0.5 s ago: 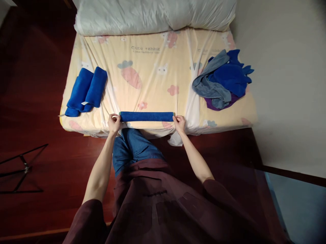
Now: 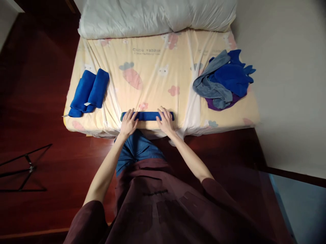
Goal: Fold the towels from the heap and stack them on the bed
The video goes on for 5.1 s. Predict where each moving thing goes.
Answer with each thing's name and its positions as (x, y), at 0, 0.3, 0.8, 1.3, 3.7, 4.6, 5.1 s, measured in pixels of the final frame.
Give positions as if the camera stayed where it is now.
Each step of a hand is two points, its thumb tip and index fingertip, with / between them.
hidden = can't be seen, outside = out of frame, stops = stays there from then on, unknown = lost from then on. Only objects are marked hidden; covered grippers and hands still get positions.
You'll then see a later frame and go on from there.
blue towel with green trim: (148, 116) (148, 116) (147, 116) (146, 117) (77, 88) (86, 94) (86, 94)
left hand: (137, 120)/(137, 112) (139, 123)/(138, 115) (130, 124)/(131, 124) (127, 115)/(125, 119) (33, 68)/(38, 67) (161, 150)/(163, 150) (160, 145)/(162, 145)
right hand: (158, 117)/(157, 110) (157, 122)/(155, 114) (167, 117)/(165, 112) (168, 120)/(166, 114) unknown

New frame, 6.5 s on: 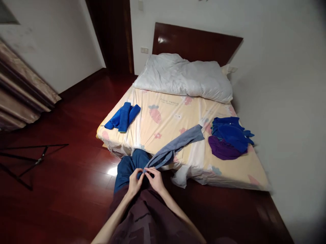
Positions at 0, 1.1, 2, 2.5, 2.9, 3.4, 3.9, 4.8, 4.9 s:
grey-blue towel: (173, 147) (132, 169) (128, 168) (154, 143) (165, 134) (167, 158) (178, 120) (170, 136) (169, 137)
left hand: (144, 172)/(144, 172) (74, 154)/(75, 158) unknown
right hand: (146, 173)/(143, 169) (150, 177)/(150, 178) (191, 182)/(191, 183) (227, 149)/(227, 148) (236, 163)/(236, 161) (240, 159)/(239, 160) (242, 125)/(241, 127) unknown

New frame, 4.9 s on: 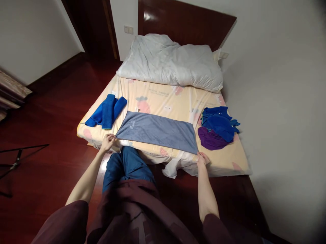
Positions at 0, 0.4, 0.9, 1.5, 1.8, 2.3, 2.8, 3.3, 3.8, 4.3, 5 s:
left hand: (115, 138)/(116, 138) (115, 140)/(116, 139) (125, 122)/(125, 122) (131, 112)/(130, 111) (130, 113)/(129, 113) (129, 106)/(129, 106) (156, 124)/(157, 119) (142, 115)/(138, 110) (138, 112)/(132, 109) (156, 129)/(156, 123) (134, 124)/(131, 119)

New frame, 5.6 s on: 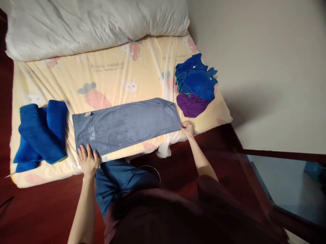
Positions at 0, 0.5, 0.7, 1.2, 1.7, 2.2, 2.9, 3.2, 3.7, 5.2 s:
left hand: (96, 151)/(87, 145) (112, 135)/(107, 128) (113, 135)/(108, 128) (101, 129)/(95, 123) (92, 119)/(83, 116) (116, 148)/(109, 139) (125, 172)/(123, 164) (126, 176)/(125, 167) (125, 177)/(124, 169) (126, 106)/(128, 104)
right hand: (180, 126)/(181, 124) (164, 115)/(162, 110) (165, 103)/(166, 97) (160, 105)/(162, 99) (162, 99)/(166, 94) (163, 124)/(167, 116) (154, 155)/(154, 147) (139, 173)/(136, 169) (138, 155)/(138, 154) (138, 146)/(136, 143)

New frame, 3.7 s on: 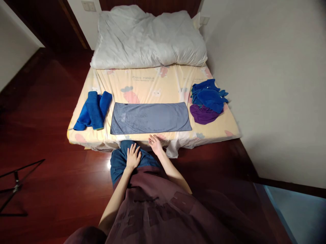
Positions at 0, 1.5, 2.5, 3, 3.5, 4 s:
grey-blue towel: (151, 118) (151, 119) (154, 112) (152, 82) (133, 86) (142, 108)
left hand: (140, 152)/(140, 147) (151, 103)/(152, 103) (148, 86)/(149, 86) (108, 36)/(106, 38) (63, 36)/(56, 33) (83, 81)/(80, 75)
right hand: (154, 137)/(154, 136) (154, 134)/(152, 131) (163, 126)/(160, 132) (198, 77)/(195, 80) (186, 51)/(191, 48) (187, 95)/(193, 90)

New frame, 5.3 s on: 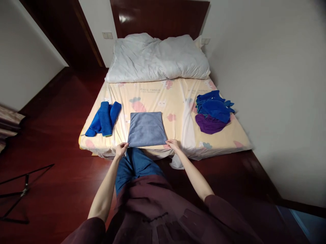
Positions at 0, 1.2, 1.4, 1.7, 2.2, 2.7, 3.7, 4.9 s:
left hand: (131, 142)/(128, 145) (133, 119)/(132, 121) (133, 117)/(132, 118) (134, 117)/(133, 116) (134, 114)/(133, 113) (144, 115)/(142, 111) (143, 129)/(141, 123) (139, 125)/(137, 120)
right hand: (164, 140)/(167, 142) (159, 116)/(162, 119) (160, 114)/(162, 116) (161, 114)/(161, 114) (159, 113)/(162, 112) (150, 114)/(149, 110) (156, 128)/(156, 122) (157, 136)/(157, 129)

